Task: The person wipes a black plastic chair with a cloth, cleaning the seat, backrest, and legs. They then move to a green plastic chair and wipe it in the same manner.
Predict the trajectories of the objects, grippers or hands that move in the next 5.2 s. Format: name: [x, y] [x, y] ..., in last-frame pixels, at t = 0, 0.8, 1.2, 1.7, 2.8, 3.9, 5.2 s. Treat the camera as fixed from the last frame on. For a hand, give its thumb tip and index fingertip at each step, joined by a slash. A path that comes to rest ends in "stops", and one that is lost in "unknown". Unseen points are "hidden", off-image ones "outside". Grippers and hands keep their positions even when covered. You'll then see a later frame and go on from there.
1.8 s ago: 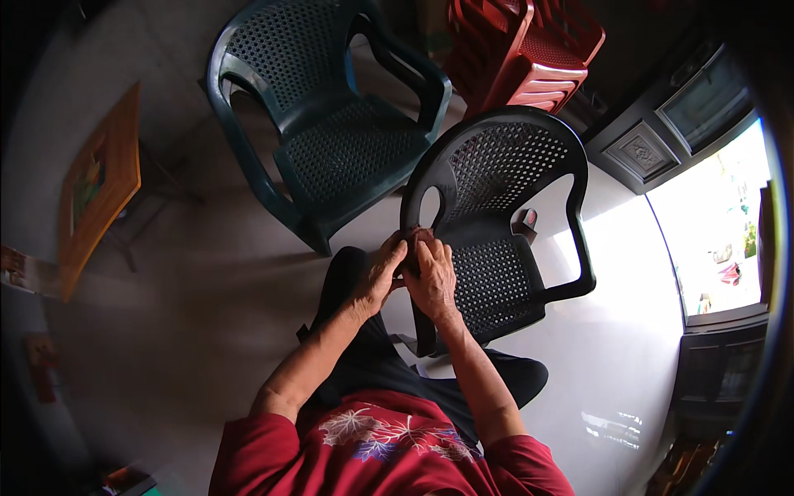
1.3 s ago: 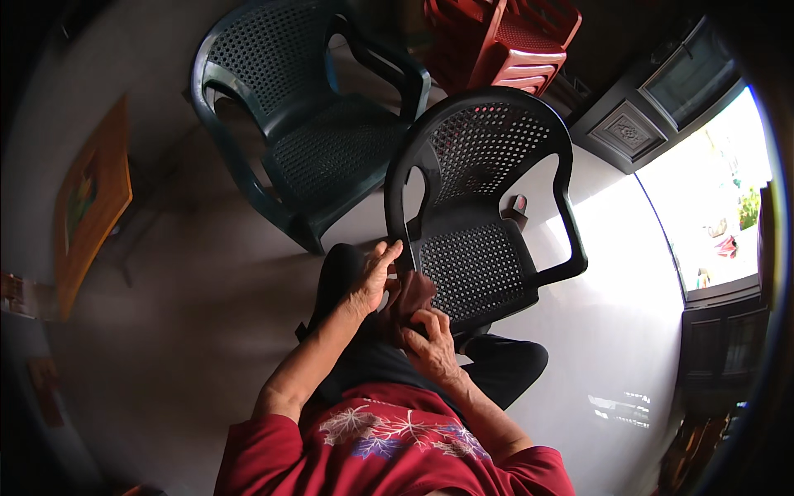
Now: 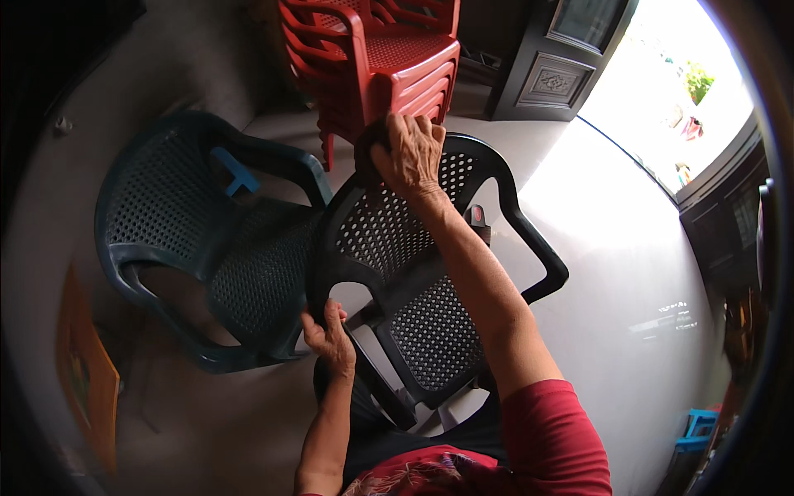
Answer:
black plastic chair: [416, 275] [447, 280] [472, 281] [507, 261] [522, 333] [510, 335] [506, 324]
brown cloth: [370, 149] [556, 260] [560, 265] [613, 321] [511, 383] [499, 384] [512, 375]
left hand: [328, 302]/[323, 297] [326, 291]/[327, 299] [319, 284]/[316, 291] [336, 256]/[319, 256] [486, 376]/[474, 361] [469, 370]/[458, 351] [464, 385]/[455, 381]
right hand: [378, 149]/[389, 122] [565, 255]/[560, 251] [567, 264]/[563, 257] [605, 321]/[616, 323] [517, 373]/[521, 370] [491, 398]/[502, 386] [501, 389]/[518, 374]

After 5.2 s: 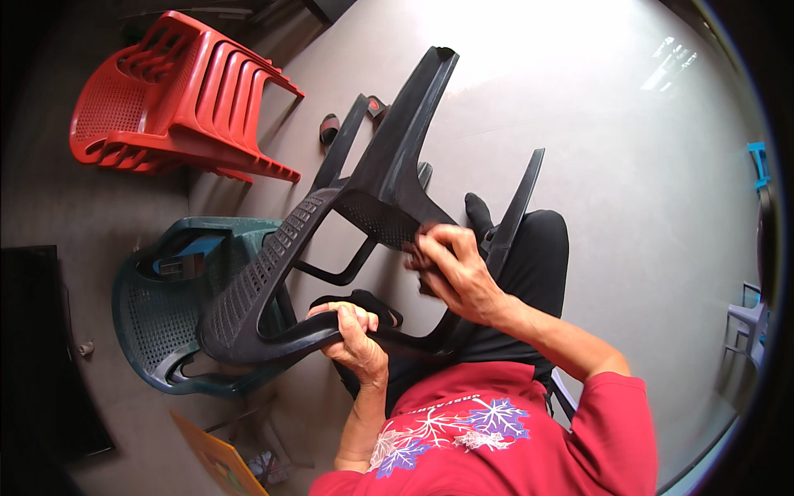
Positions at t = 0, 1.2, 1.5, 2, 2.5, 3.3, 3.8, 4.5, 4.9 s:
black plastic chair: [354, 217] [356, 214] [364, 207] [369, 205] [368, 213] [332, 232] [362, 216] [372, 202] [372, 201]
brown cloth: [422, 254] [359, 179] [385, 170] [406, 103] [473, 250] [353, 166] [273, 312] [451, 54] [451, 99]
left hand: [344, 306]/[338, 306] [366, 322]/[350, 323] [368, 322]/[353, 323] [366, 318]/[351, 321] [360, 314]/[351, 317] [386, 318]/[359, 316] [389, 322]/[373, 324] [375, 322]/[359, 324] [374, 321]/[355, 322]
right hand: [428, 275]/[419, 252] [381, 189]/[361, 176] [401, 159]/[385, 157] [417, 109]/[408, 98] [476, 265]/[478, 244] [346, 194]/[338, 185] [293, 318]/[283, 309] [458, 63]/[464, 48] [450, 103]/[439, 100]

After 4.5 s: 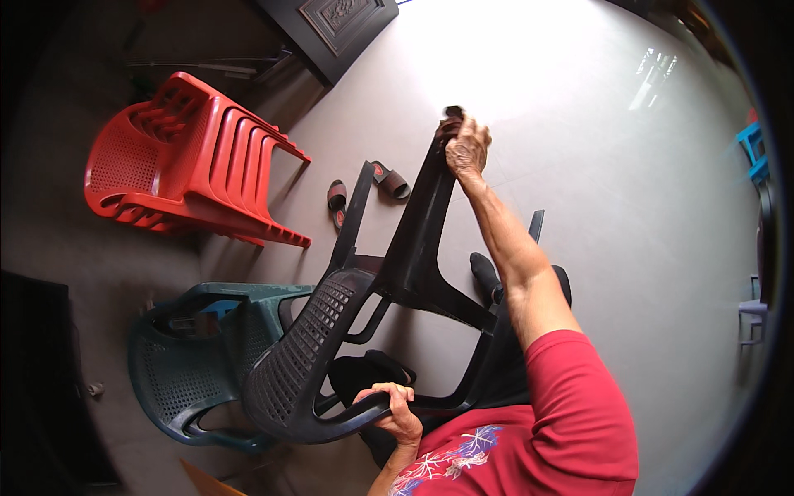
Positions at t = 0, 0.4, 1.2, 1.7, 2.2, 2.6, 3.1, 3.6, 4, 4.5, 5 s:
black plastic chair: [385, 283] [385, 282] [389, 286] [389, 287] [374, 299] [338, 323] [353, 320] [368, 309] [371, 306] [382, 300] [388, 292]
brown cloth: [448, 129] [450, 174] [498, 290] [524, 238] [492, 309] [339, 293] [360, 299] [357, 396] [433, 366] [343, 406] [459, 364]
left hand: [394, 388]/[378, 390] [393, 387]/[375, 388] [387, 388]/[372, 388] [385, 389]/[372, 390] [394, 385]/[372, 382] [398, 395]/[377, 378] [318, 410]/[339, 384] [323, 401]/[342, 375] [323, 399]/[339, 380] [325, 398]/[337, 386] [309, 397]/[322, 378]
right hand: [455, 138]/[460, 121] [450, 178]/[440, 176] [505, 280]/[506, 274] [524, 250]/[530, 244] [497, 318]/[496, 315] [368, 299]/[351, 284] [375, 313]/[368, 308] [390, 412]/[376, 403] [449, 377]/[441, 368] [368, 413]/[354, 406] [472, 374]/[475, 370]

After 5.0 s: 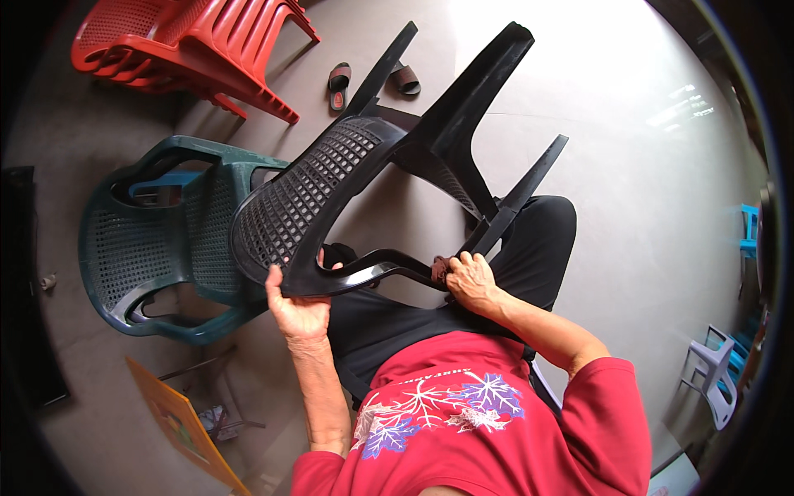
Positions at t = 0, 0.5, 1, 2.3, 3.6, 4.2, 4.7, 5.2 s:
black plastic chair: [391, 155] [387, 153] [381, 163] [386, 184] [381, 169] [373, 172] [367, 173] [357, 177]
brown cloth: [440, 269] [375, 225] [374, 140] [375, 124] [305, 208] [296, 228] [271, 182] [338, 283]
left hand: [270, 267]/[290, 246] [282, 257]/[293, 235] [311, 258]/[298, 232] [327, 269]/[324, 254] [342, 276]/[333, 259] [350, 279]/[336, 259] [356, 282]/[347, 265] [345, 301]/[335, 261]
right hand: [453, 283]/[456, 280] [394, 268]/[374, 240] [393, 152]/[390, 128] [380, 141]/[381, 132] [318, 223]/[302, 213] [302, 229]/[292, 224] [263, 183]/[271, 179] [361, 309]/[331, 290]

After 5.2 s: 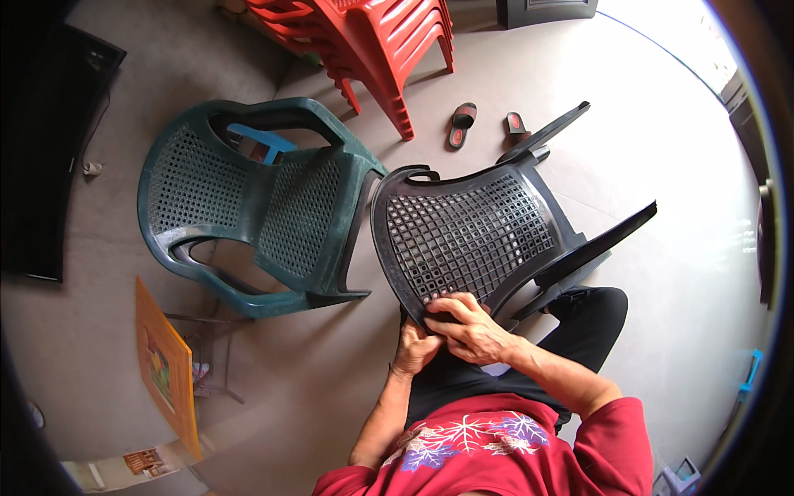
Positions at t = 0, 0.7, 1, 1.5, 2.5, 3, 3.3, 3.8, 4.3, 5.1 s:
black plastic chair: [494, 229] [498, 233] [497, 240] [504, 235] [506, 225] [504, 232] [501, 231] [543, 237] [566, 235] [571, 221]
brown cloth: [437, 316] [420, 185] [409, 270] [471, 274] [533, 196] [551, 259] [555, 261] [594, 271] [645, 269] [613, 267]
left hand: [441, 335]/[439, 295] [426, 313]/[418, 284] [392, 303]/[420, 285] [424, 302]/[413, 282] [419, 306]/[413, 290] [418, 305]/[403, 288] [347, 254]/[359, 259] [417, 233]/[416, 211] [433, 251]/[432, 219] [451, 259]/[444, 223]
right hand: [446, 347]/[430, 321] [417, 187]/[420, 179] [419, 298]/[406, 280] [477, 274]/[475, 260] [533, 201]/[526, 200] [553, 244]/[554, 242] [554, 251]/[560, 249] [598, 263]/[598, 266] [651, 261]/[648, 263] [612, 250]/[607, 256]

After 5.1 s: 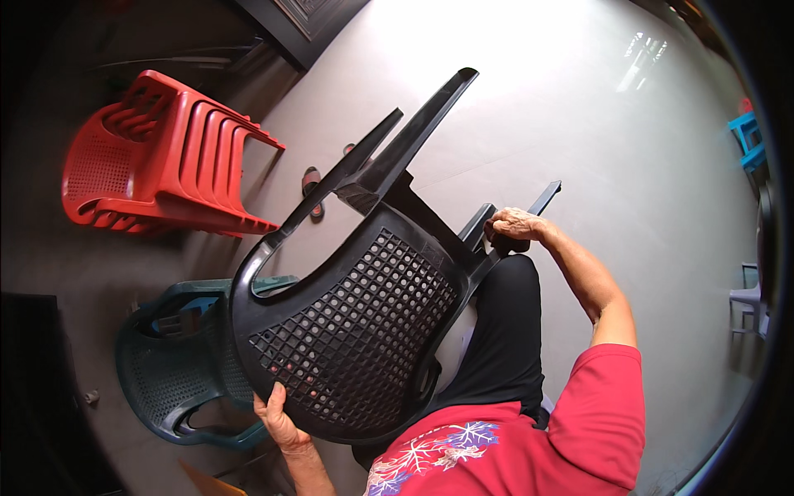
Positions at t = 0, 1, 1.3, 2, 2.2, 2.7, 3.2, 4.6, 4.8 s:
black plastic chair: [391, 267] [375, 274] [378, 287] [379, 278] [377, 278] [384, 277] [408, 261] [421, 231] [429, 229]
brown cloth: [506, 239] [267, 327] [355, 258] [260, 276] [272, 344] [271, 287] [309, 326] [308, 247] [307, 228]
left hand: [281, 385]/[265, 362] [299, 391]/[284, 369] [315, 387]/[309, 371] [318, 392]/[315, 371] [310, 397]/[319, 381] [323, 404]/[325, 382] [311, 421]/[332, 368] [384, 349]/[363, 324] [390, 352]/[368, 327]
right hand: [492, 227]/[494, 232] [295, 348]/[275, 336] [375, 270]/[363, 250] [265, 280]/[266, 272] [283, 357]/[276, 344] [281, 296]/[274, 274] [322, 344]/[306, 325] [308, 254]/[313, 247] [310, 229]/[317, 220]

